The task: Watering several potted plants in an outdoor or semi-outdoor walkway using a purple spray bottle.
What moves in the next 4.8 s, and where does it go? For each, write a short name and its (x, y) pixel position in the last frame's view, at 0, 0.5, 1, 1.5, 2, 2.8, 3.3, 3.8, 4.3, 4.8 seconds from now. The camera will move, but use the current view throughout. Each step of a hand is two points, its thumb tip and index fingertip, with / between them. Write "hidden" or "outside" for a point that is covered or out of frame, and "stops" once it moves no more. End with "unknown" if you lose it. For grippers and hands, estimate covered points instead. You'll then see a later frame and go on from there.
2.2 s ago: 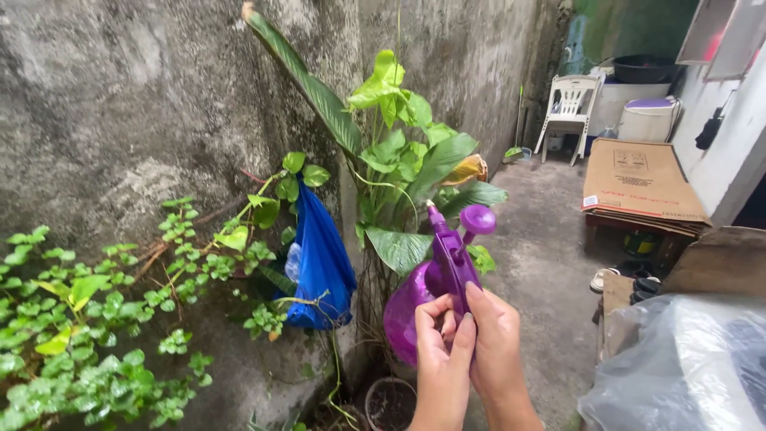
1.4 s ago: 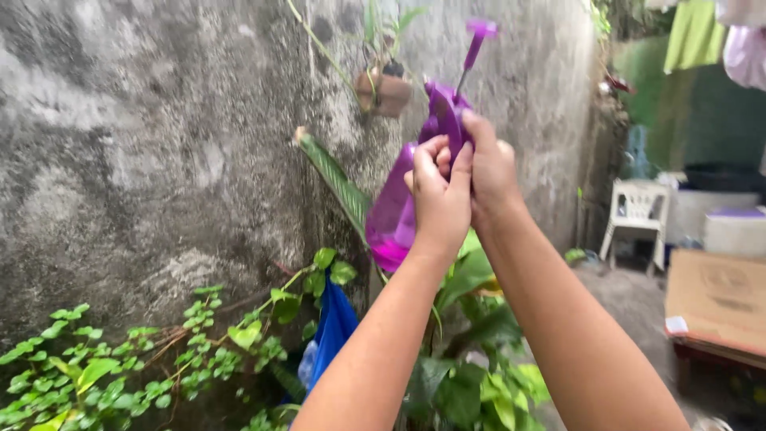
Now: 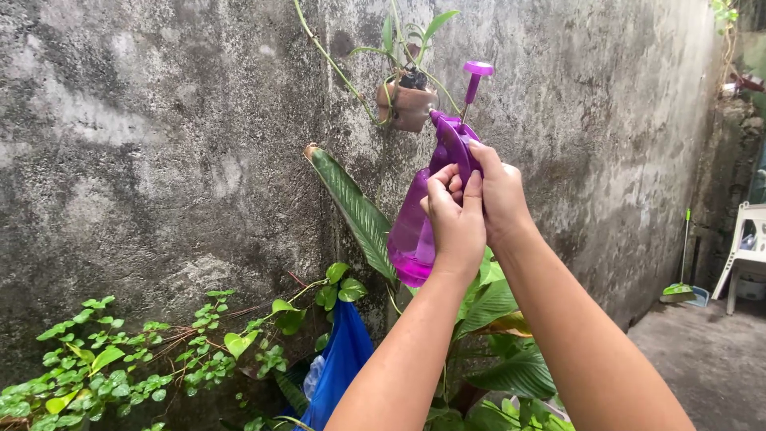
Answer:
purple pump spray bottle: (429, 201) (426, 203) (422, 201) (417, 200) (412, 200) (395, 182) (400, 171) (410, 168) (404, 187) (411, 184)
left hand: (476, 177)/(454, 169) (471, 178)/(451, 172) (468, 176)/(450, 169) (463, 177)/(444, 171) (457, 174)/(438, 168) (430, 160)/(421, 155) (438, 148)/(430, 142) (441, 142)/(435, 138) (439, 151)/(432, 147) (438, 151)/(431, 147)
right hand: (477, 144)/(459, 166) (472, 147)/(455, 169) (469, 146)/(451, 168) (463, 145)/(446, 168) (454, 144)/(438, 166) (432, 129)/(419, 156) (444, 117)/(427, 144) (447, 113)/(431, 141) (445, 122)/(431, 152) (444, 123)/(430, 150)

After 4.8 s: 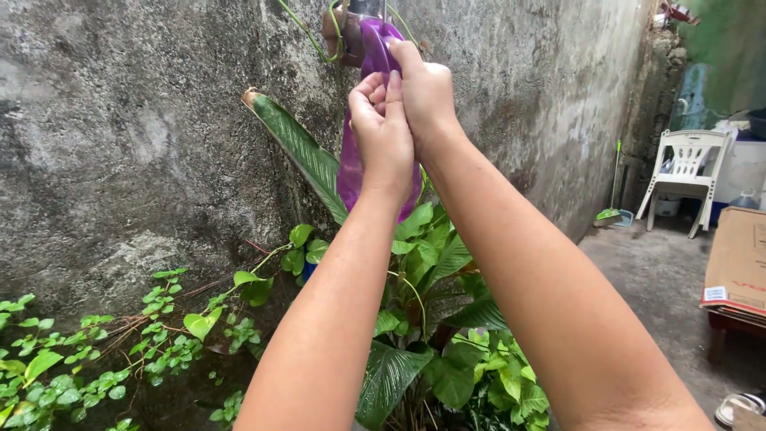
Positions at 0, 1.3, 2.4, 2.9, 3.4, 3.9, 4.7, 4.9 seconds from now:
purple pump spray bottle: (365, 120) (358, 127) (355, 192) (366, 126) (373, 129) (425, 216) (469, 364) (469, 360)
left hand: (392, 78)/(384, 74) (393, 85)/(385, 84) (396, 154)/(373, 149) (429, 107)/(400, 91) (428, 104)/(405, 90) (479, 216)/(449, 197) (486, 390)/(481, 372) (482, 385)/(479, 370)
right hand: (397, 42)/(383, 77) (394, 56)/(381, 85) (393, 116)/(381, 150) (438, 47)/(408, 89) (427, 64)/(408, 98) (487, 164)/(460, 194) (496, 365)/(481, 370) (497, 365)/(483, 366)

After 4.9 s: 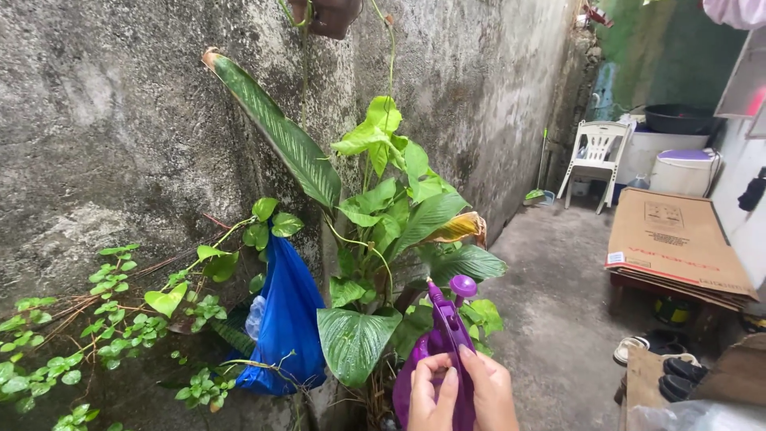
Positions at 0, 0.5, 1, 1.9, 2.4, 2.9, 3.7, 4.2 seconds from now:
purple pump spray bottle: (439, 350) (460, 367) (467, 335) (464, 380) (456, 397) (456, 386) (500, 421) outside
left hand: (453, 372)/(449, 358) (478, 393)/(471, 375) (491, 362)/(478, 343) (473, 388)/(467, 386) (460, 398)/(462, 405) (463, 384)/(462, 396) (522, 404)/(511, 418) outside
right hand: (466, 353)/(453, 355) (488, 368)/(474, 374) (500, 338)/(487, 344) (482, 374)/(471, 386) (473, 394)/(463, 405) (475, 372)/(464, 394) (512, 404)/(507, 425) outside

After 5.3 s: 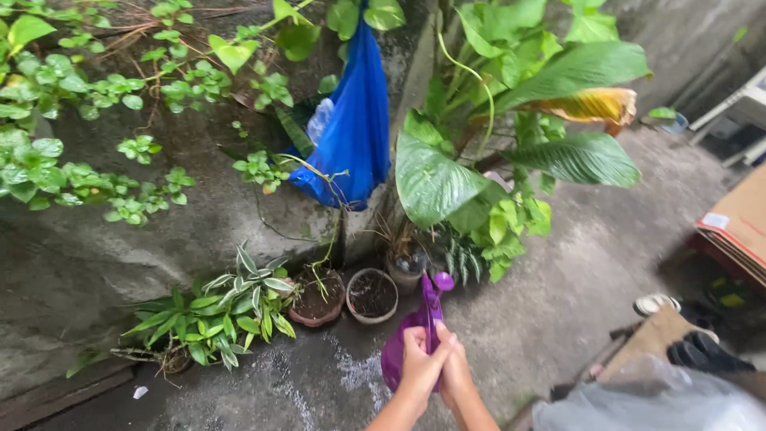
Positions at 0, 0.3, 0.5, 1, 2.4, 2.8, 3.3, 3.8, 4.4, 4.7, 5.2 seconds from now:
purple pump spray bottle: (419, 333) (410, 329) (406, 330) (386, 326) (374, 344) (358, 367) (347, 382) (345, 376) (348, 374) (341, 386) (340, 380)
left hand: (450, 338)/(431, 331) (436, 338)/(420, 330) (430, 346)/(417, 333) (405, 350)/(393, 331) (373, 336)/(370, 335) (385, 322)/(379, 325) (365, 342)/(360, 346) (359, 342)/(353, 352) (352, 341)/(349, 350) (361, 343)/(354, 352) (353, 341)/(346, 351)
right hand: (441, 327)/(427, 334) (432, 322)/(417, 328) (425, 326)/(412, 334) (400, 327)/(389, 337) (385, 340)/(375, 344) (381, 352)/(361, 359) (361, 371)/(347, 376) (355, 371)/(348, 367) (355, 369)/(346, 371) (354, 382)/(338, 388) (352, 375)/(340, 379)

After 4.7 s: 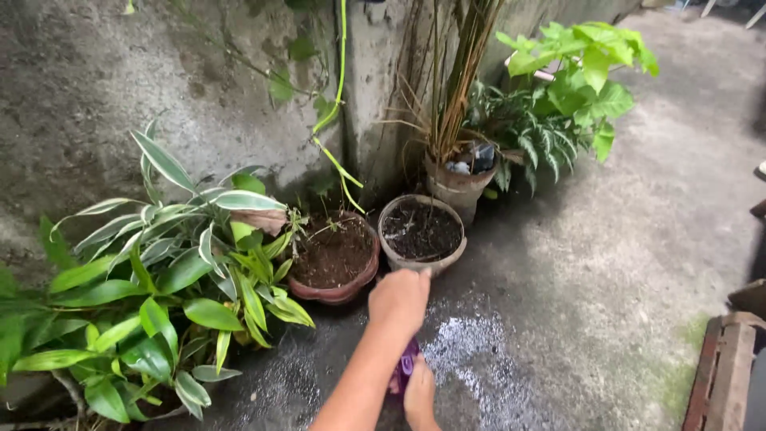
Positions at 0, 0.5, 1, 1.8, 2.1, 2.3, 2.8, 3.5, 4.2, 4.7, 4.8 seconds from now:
purple pump spray bottle: (405, 362) (399, 354) (403, 341) (405, 363) (403, 353) (406, 362) (403, 346) (400, 356) (321, 343) (251, 369) (253, 373)
left hand: (428, 271)/(417, 294) (409, 280)/(400, 301) (407, 268)/(399, 289) (427, 262)/(417, 284) (409, 274)/(404, 295) (407, 290)/(401, 307) (403, 282)/(397, 303) (401, 287)/(395, 309) (331, 328)/(348, 339) (268, 359)/(285, 354) (267, 366)/(285, 363)
right hand: (421, 355)/(396, 370) (414, 344)/(397, 356) (418, 326)/(398, 331) (421, 347)/(401, 352) (419, 339)/(397, 357) (420, 347)/(397, 355) (418, 338)/(396, 352) (416, 343)/(393, 362) (337, 325)/(328, 341) (278, 343)/(269, 366) (278, 348)/(274, 370)

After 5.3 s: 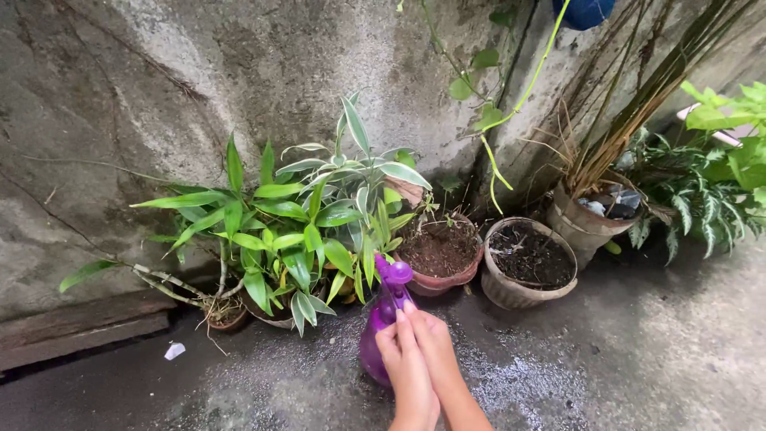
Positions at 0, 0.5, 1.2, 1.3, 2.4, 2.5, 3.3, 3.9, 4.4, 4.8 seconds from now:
purple pump spray bottle: (384, 317) (367, 305) (380, 282) (376, 281) (318, 326) (325, 335) (352, 349) (374, 338) (392, 318) (399, 297)
left hand: (398, 320)/(409, 323) (393, 304)/(395, 310) (390, 282)/(401, 292) (387, 284)/(399, 292) (334, 322)/(348, 322) (338, 326)/(352, 327) (359, 331)/(377, 333) (376, 323)/(393, 328) (405, 318)/(416, 322) (414, 316)/(423, 316)
right hand: (409, 307)/(397, 330) (400, 294)/(392, 322) (404, 274)/(387, 296) (401, 276)/(383, 296) (340, 304)/(335, 332) (347, 310)/(343, 338) (363, 320)/(363, 349) (392, 308)/(384, 333) (418, 305)/(403, 325) (430, 298)/(411, 315)

